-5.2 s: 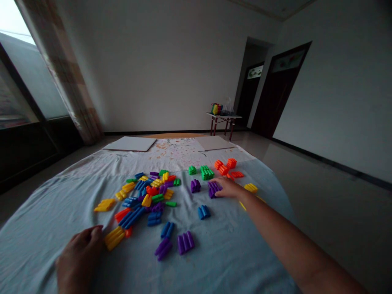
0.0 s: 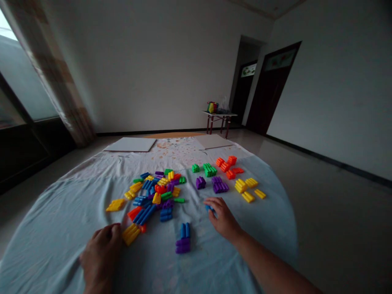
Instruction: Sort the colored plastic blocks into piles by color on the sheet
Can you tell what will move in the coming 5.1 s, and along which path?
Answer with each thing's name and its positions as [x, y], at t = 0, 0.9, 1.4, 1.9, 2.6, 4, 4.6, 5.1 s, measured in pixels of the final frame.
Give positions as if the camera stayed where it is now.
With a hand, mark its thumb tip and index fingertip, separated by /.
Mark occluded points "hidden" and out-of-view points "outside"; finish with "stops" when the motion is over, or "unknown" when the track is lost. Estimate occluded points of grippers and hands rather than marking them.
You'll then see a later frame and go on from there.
blue two-tube block: [185, 231] [187, 239] [191, 238] [226, 202] hidden [227, 204] hidden hidden
blue ridged block: [166, 215] [166, 215] [166, 215] [166, 215] [166, 215] [187, 225] [211, 204] [212, 206]
left hand: [117, 225]/[119, 227] [122, 225]/[121, 227] [104, 225]/[102, 229] [111, 229]/[109, 232] [112, 231]/[109, 234] [115, 232]/[110, 233] stops
right hand: [210, 213]/[201, 205] [189, 253]/[184, 237] [189, 251]/[183, 232] [231, 206]/[219, 196] [214, 212]/[207, 202] [188, 235]/[180, 222] [217, 209]/[206, 198] [216, 212]/[205, 199]

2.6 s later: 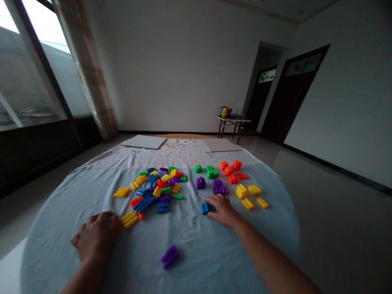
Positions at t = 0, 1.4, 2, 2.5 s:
blue ridged block: [163, 207] [181, 221] [207, 205] [208, 207]
right hand: [210, 213]/[204, 202] [181, 231]/[175, 217] [213, 211]/[203, 198] [211, 214]/[202, 199]

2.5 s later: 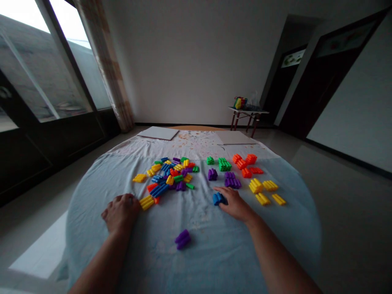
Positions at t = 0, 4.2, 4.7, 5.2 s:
purple two-tube block: [183, 239] [230, 174] [230, 175] [226, 175]
right hand: [222, 204]/[213, 189] [231, 174]/[233, 172] [230, 176]/[232, 174] [229, 177]/[231, 177]

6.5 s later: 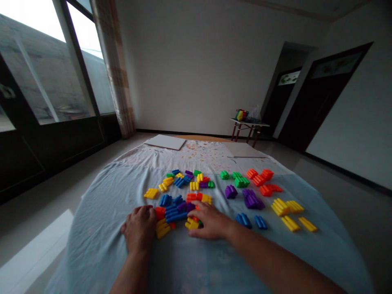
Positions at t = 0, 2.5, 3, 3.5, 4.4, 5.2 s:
blue three-tube block: [172, 215] hidden hidden [186, 281] [186, 281] [211, 275]
blue three-tube block: [182, 211] hidden hidden [194, 259] [194, 259] [223, 254]
heap of mixed colored blocks: [187, 198] [181, 199] [181, 209] [193, 220] stops
left hand: [151, 208]/[153, 209] [189, 175]/[186, 172] [181, 190]/[178, 186] [177, 195]/[177, 190] [160, 207]/[159, 201] [145, 210]/[148, 208]

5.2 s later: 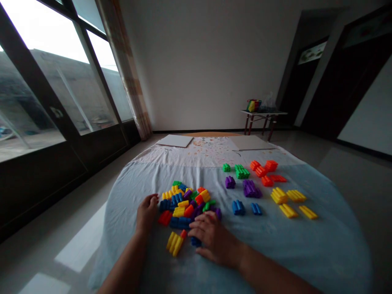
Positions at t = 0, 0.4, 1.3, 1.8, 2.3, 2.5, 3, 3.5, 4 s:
blue three-tube block: [196, 240] [222, 239] [224, 228] [220, 225] [215, 234] stops
blue three-tube block: [206, 226] [217, 226] [215, 226] [211, 223] [195, 201] [205, 205] [233, 223] [245, 204] [244, 205]
left hand: [155, 197]/[158, 196] [155, 206]/[157, 204] [216, 230]/[219, 218] [206, 222]/[213, 219] [199, 204]/[196, 207] [207, 209]/[206, 205] [225, 226]/[231, 212] [155, 193]/[155, 188] [156, 199]/[156, 196]
right hand: [195, 257]/[188, 237] [225, 249]/[216, 233] [229, 237]/[220, 221] [222, 232]/[214, 220] [221, 247]/[212, 234] [223, 238]/[217, 224] [234, 234]/[230, 222] [242, 207]/[240, 202] [241, 210]/[238, 201]

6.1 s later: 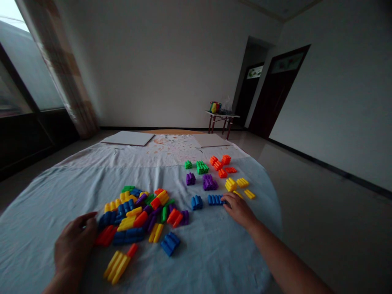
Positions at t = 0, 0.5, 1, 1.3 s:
right hand: [226, 204]/[220, 201] [214, 206]/[208, 197] [216, 207]/[209, 197] [222, 218]/[213, 208]

